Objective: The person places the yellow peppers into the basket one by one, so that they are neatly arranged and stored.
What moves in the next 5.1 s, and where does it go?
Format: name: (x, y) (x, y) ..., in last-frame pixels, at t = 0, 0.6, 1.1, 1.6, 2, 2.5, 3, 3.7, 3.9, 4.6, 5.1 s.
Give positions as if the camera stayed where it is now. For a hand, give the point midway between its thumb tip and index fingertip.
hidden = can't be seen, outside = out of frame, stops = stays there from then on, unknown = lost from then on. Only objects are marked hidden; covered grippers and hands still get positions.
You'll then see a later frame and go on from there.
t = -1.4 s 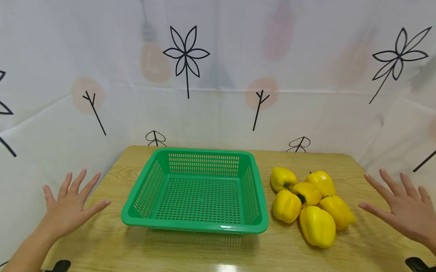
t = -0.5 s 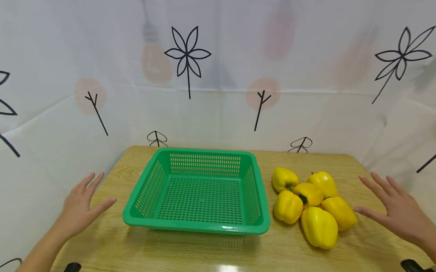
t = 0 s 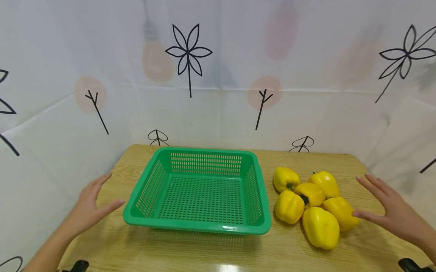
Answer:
yellow bell pepper: (341, 212) (341, 212) (341, 212) (341, 212) (341, 213) (342, 213) (343, 211) (343, 197) (340, 193) (326, 188) (312, 183)
left hand: (121, 186) (130, 187) (137, 190) (139, 191) stops
right hand: (363, 195) (357, 201) (350, 210) (346, 213) (346, 214) (345, 215) (346, 212) (349, 196) (346, 193) (332, 186) (318, 184)

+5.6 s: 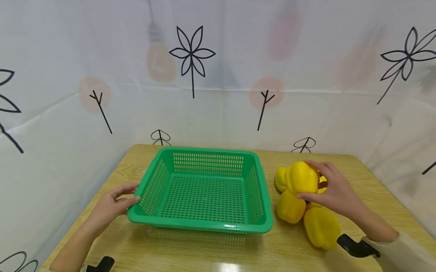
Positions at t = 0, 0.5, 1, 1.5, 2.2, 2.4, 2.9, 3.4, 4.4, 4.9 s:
yellow bell pepper: (302, 179) (290, 175) (279, 170) (265, 164) (250, 158) (246, 155) (236, 152) (224, 150) (198, 153) (185, 153)
right hand: (308, 179) (295, 174) (284, 169) (271, 163) (256, 157) (252, 156) (241, 152) (228, 151) (200, 153) (187, 153)

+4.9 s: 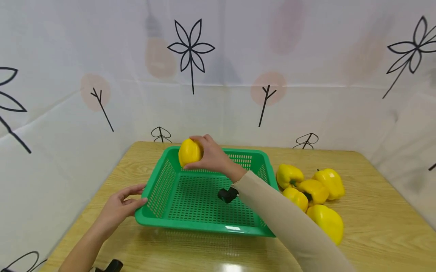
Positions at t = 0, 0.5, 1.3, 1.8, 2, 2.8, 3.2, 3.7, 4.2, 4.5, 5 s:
yellow bell pepper: (190, 153) (183, 161) (181, 175) stops
right hand: (192, 153) (185, 160) (187, 174) (189, 172) (188, 171) (188, 161) (192, 156) (196, 155) (205, 155) (210, 156) (224, 157)

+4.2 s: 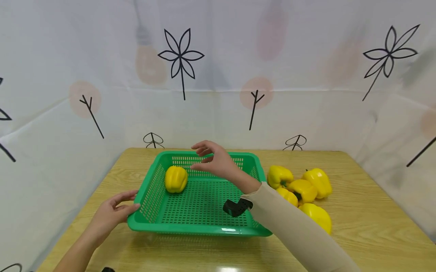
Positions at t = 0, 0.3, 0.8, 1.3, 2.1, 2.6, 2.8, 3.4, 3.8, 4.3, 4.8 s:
right hand: (197, 158) (202, 159) (215, 159) (231, 162) (267, 167) (279, 174) (283, 177) (294, 181) (308, 180) (319, 182) (325, 182)

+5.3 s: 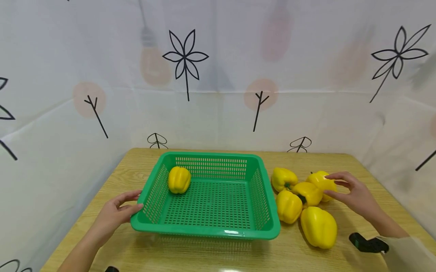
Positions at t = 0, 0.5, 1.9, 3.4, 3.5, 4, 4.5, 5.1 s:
yellow bell pepper: (322, 184) (322, 184) (329, 191) (332, 180) (330, 179) (322, 175) (313, 174) (298, 172)
right hand: (332, 186) (336, 184) (339, 193) (344, 182) (342, 181) (334, 178) (325, 177) (310, 173)

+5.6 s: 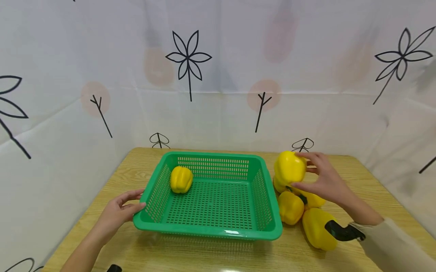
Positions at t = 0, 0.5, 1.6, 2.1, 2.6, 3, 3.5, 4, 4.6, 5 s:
yellow bell pepper: (290, 168) (280, 165) (251, 159) (241, 158) (229, 158) (220, 158) (209, 160) (203, 172) (201, 182) (201, 183)
right hand: (300, 170) (290, 166) (260, 160) (250, 159) (238, 159) (228, 159) (216, 161) (209, 173) (208, 182) (211, 176)

